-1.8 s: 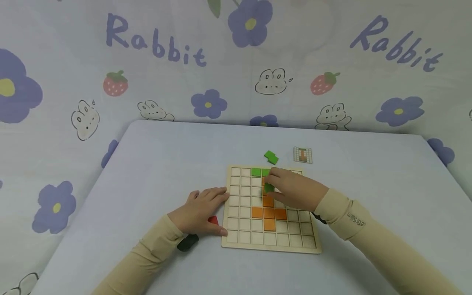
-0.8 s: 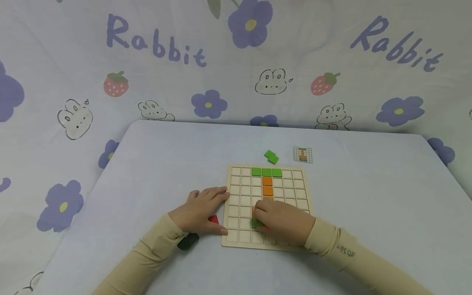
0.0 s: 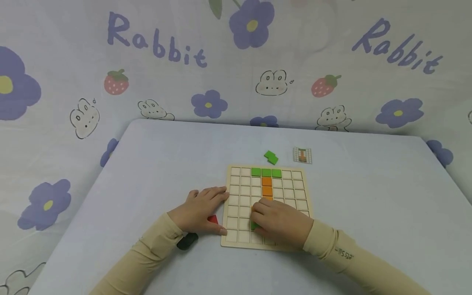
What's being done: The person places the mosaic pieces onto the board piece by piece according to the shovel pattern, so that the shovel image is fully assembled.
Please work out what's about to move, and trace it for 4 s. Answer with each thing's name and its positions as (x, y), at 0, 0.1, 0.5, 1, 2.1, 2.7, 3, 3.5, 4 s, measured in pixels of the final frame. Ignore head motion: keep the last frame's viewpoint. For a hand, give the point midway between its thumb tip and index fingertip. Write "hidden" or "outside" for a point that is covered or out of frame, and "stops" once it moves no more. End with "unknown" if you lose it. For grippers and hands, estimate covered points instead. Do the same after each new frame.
green square tile: (273, 160) (273, 160) (273, 160) (273, 160) (273, 159) (277, 160) (278, 167) (278, 190) (284, 219)
right hand: (256, 218) (256, 218) (261, 198) (270, 167) (272, 160) (275, 161) (276, 169) (277, 191) (284, 217)

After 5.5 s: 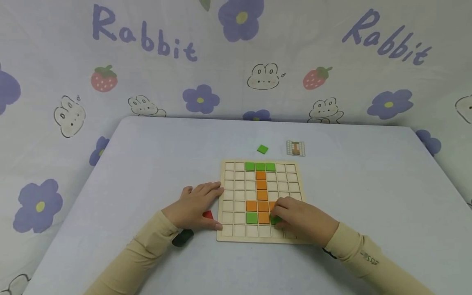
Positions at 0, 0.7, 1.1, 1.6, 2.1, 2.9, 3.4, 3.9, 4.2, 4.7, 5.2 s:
green square tile: (263, 149) (263, 149) (263, 149) (263, 149) (261, 149) (262, 149) (266, 150) (266, 164) (267, 180) (270, 212) (265, 233)
right hand: (275, 216) (273, 213) (271, 184) (268, 158) (262, 150) (262, 152) (265, 152) (265, 166) (267, 180) (271, 208) (269, 229)

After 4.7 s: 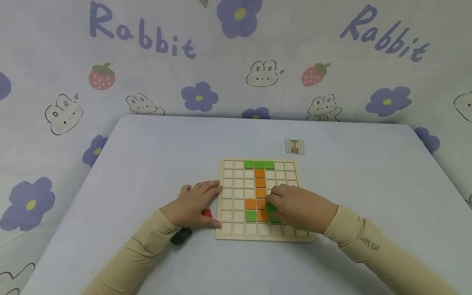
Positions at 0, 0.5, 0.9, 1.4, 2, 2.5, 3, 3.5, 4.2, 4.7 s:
green square tile: (271, 207) (265, 229) stops
right hand: (272, 204) (270, 224) (269, 225) (267, 227) (269, 221) (266, 217) (270, 213) (289, 197) stops

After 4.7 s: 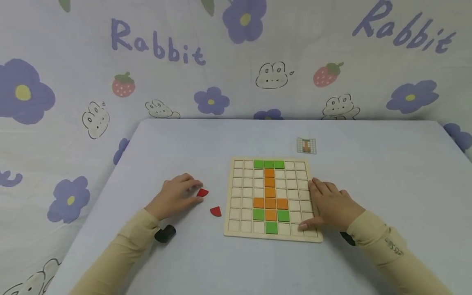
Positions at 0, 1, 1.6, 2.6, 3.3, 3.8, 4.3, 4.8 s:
red quarter-circle tile: (202, 193) (204, 193) (230, 203) (258, 231) (260, 231) (258, 233) stops
left hand: (210, 190) (214, 192) (238, 200) (265, 226) (267, 225) (265, 225) (259, 219) (235, 205)

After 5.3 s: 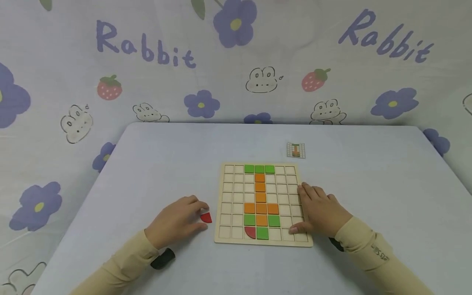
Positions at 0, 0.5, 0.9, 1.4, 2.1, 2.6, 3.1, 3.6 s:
red quarter-circle tile: (206, 218) (209, 219) (209, 219) (208, 210) (250, 222) (270, 232) (272, 232) (275, 232)
left hand: (214, 213) (216, 214) (217, 214) (217, 206) (254, 216) (271, 225) (274, 228) (276, 227)

